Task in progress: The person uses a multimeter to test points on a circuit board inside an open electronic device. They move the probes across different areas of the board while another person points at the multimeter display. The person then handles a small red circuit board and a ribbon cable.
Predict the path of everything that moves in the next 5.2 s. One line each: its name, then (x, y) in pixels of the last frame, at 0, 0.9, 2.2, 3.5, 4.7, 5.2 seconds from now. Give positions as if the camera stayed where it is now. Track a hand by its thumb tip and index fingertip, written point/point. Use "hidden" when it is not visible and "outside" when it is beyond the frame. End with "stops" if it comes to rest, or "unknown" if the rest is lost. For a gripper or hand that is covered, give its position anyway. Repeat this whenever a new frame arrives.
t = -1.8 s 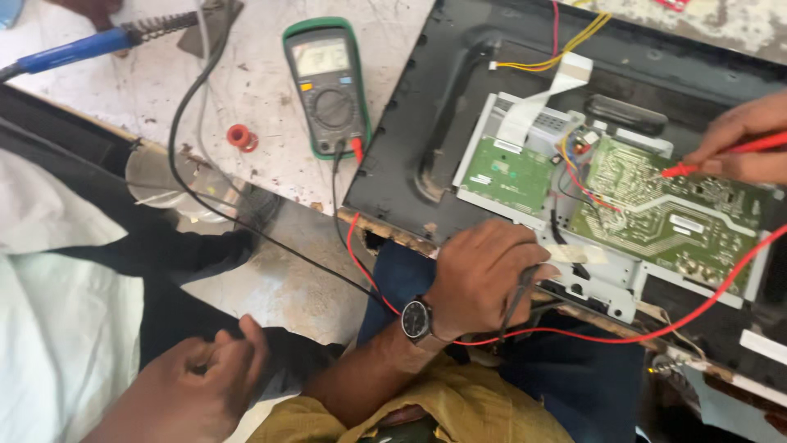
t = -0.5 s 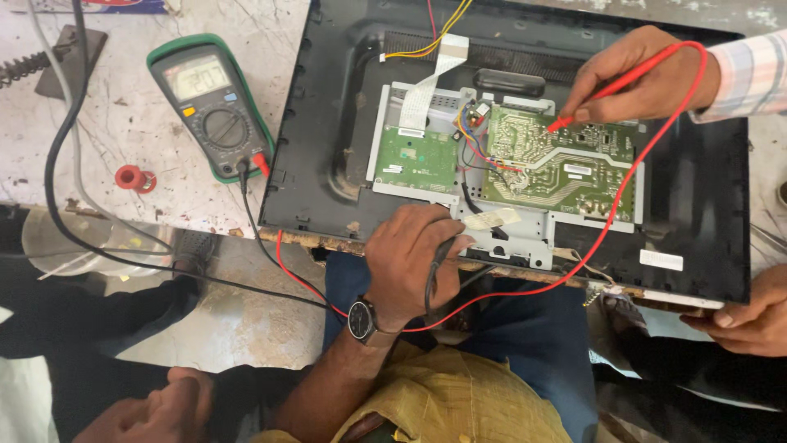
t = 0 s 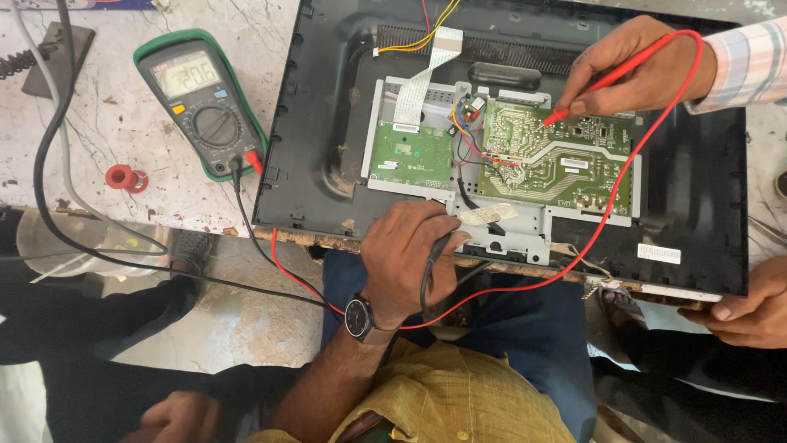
right hand: (581, 113)/(566, 110) (582, 114)/(565, 110) (569, 118)/(552, 112) (588, 95)/(582, 99) (601, 91)/(587, 97) (616, 89)/(607, 99)

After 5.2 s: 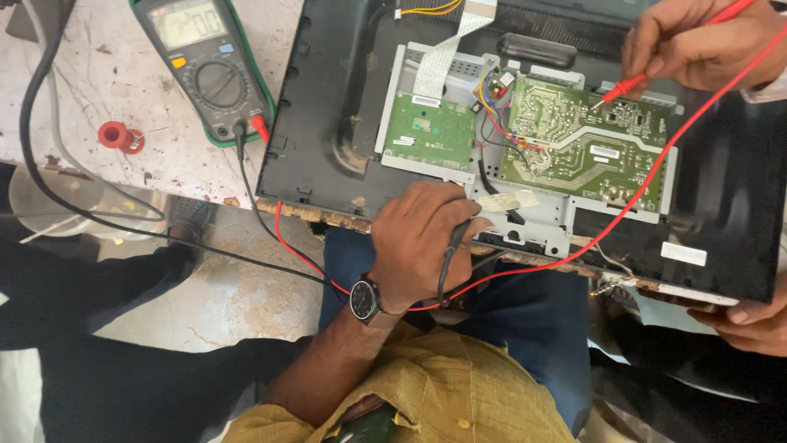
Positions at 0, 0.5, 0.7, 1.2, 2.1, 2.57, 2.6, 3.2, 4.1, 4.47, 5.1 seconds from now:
right hand: (660, 69)/(648, 80) (662, 58)/(648, 67) (661, 58)/(645, 64) (682, 255)/(661, 272) (725, 290)/(694, 315) (733, 296)/(694, 316) (734, 297)/(695, 316) (753, 305)/(699, 317) (762, 316)/(702, 319) (710, 299)/(685, 316) (703, 303)/(678, 314)

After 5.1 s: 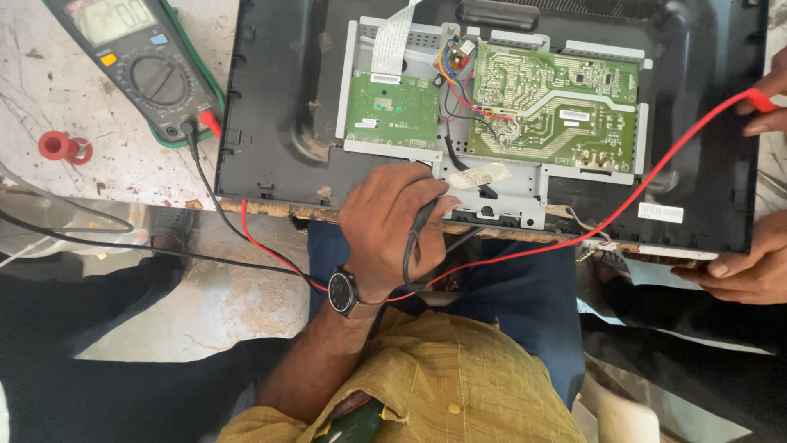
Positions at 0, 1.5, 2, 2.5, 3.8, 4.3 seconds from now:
black multimeter probe: (423, 215) (347, 282) (262, 328) (285, 326) hidden hidden
left hand: (450, 195)/(438, 186) (374, 270)/(370, 240) (265, 338)/(275, 298) (302, 322)/(286, 315) (210, 325)/(200, 309) (298, 275)/(269, 264)
right hand: (691, 260)/(667, 274) (627, 314)/(607, 310) (482, 269)/(468, 257) (455, 192)/(439, 193) (501, 255)/(483, 256) (493, 281)/(485, 278)

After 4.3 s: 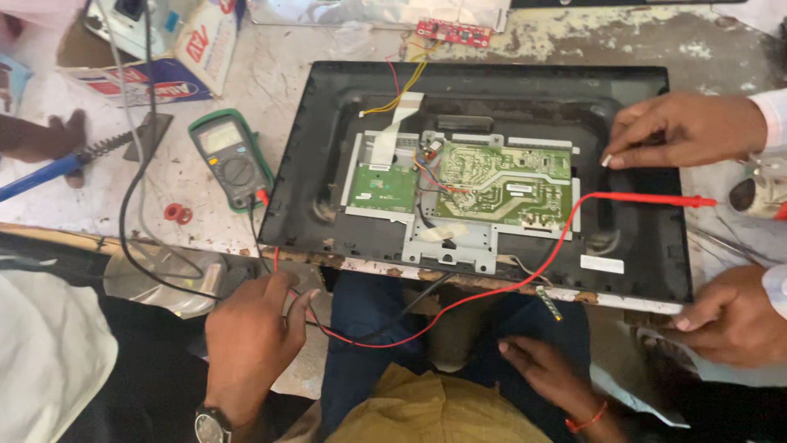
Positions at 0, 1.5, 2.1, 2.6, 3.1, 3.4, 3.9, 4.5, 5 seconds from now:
left hand: (309, 296)/(290, 285) (382, 234)/(368, 208) (426, 225)/(412, 170) (441, 252)/(433, 155) (444, 251)/(435, 160) (445, 256)/(437, 161) (449, 258)/(438, 163) (446, 260)/(442, 166) (448, 262)/(444, 167)
right hand: (506, 349)/(502, 350) (662, 339)/(649, 327) (643, 327)/(643, 314) (636, 317)/(645, 303) (624, 314)/(633, 312) (620, 310)/(630, 311) (611, 313)/(620, 311) (607, 311)/(618, 304) (608, 309)/(617, 301)

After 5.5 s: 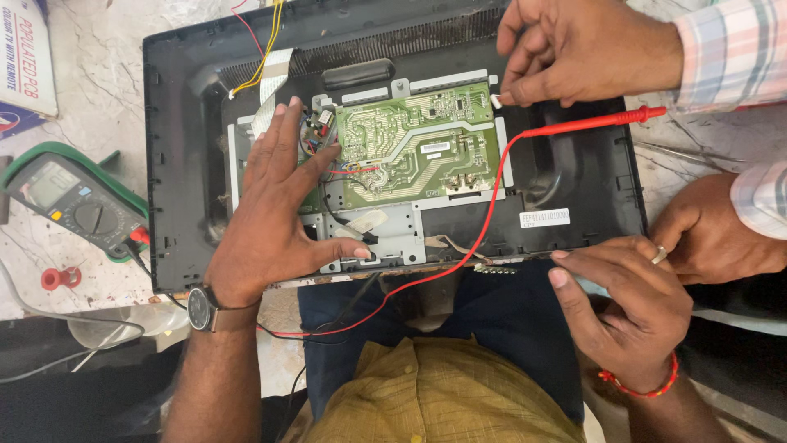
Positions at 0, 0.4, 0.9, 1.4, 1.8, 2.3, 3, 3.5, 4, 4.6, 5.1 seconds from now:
twisted red-yellow wire with white connector: (499, 100) (499, 100) (499, 100) (560, 45) (612, 18) outside (570, 26) outside (494, 20) (489, 56) (489, 56)
left hand: (369, 262)/(336, 149) (369, 259)/(335, 147) (367, 257)/(328, 144) (359, 242)/(320, 150) (356, 234)/(321, 151) (354, 230)/(326, 150) (358, 233)/(328, 151) (354, 236)/(324, 153) (334, 221)/(307, 143) (184, 134)/(171, 76) outside
right hand: (554, 265)/(564, 257) (553, 259)/(560, 250) (598, 104)/(601, 65) (600, 38)/(608, 32) (668, 25)/(682, 9) outside (635, 14)/outside outside (555, 13)/outside outside outside

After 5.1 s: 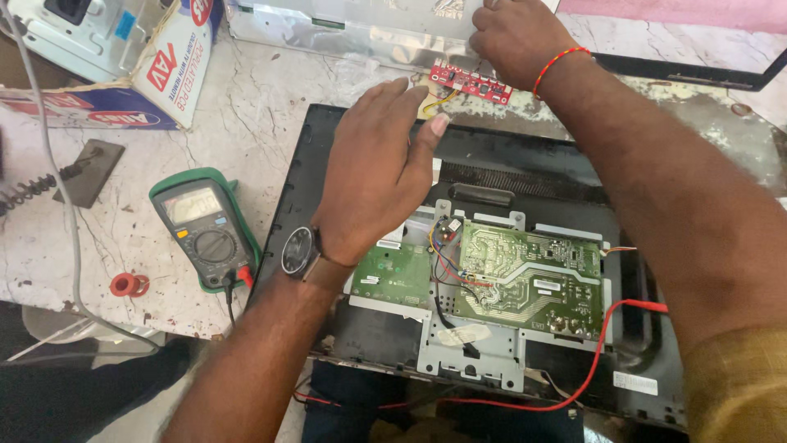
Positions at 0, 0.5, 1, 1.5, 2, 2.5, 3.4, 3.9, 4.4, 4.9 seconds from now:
small red circuit board: (471, 82) (475, 60) (483, 56) (478, 51) (482, 54) (481, 67) (476, 75) (472, 76) (471, 73) (489, 98)
left hand: (436, 122)/(420, 88) (461, 73)/(395, 34) (476, 55)/(462, 44) (482, 47)/(464, 34) (488, 50)/(474, 34) (485, 61)/(469, 49) (477, 69)/(464, 57) (473, 70)/(460, 56) (470, 64)/(458, 53) (485, 90)/(472, 71)
right hand: (493, 54)/(489, 51) (502, 29)/(502, 24) (510, 31)/(509, 20) (500, 48)/(498, 38) (502, 57)/(506, 50) (502, 63)/(512, 63) (497, 73)/(501, 68) (510, 76)/(503, 35) (597, 118)/(599, 95) (638, 185)/(648, 154)

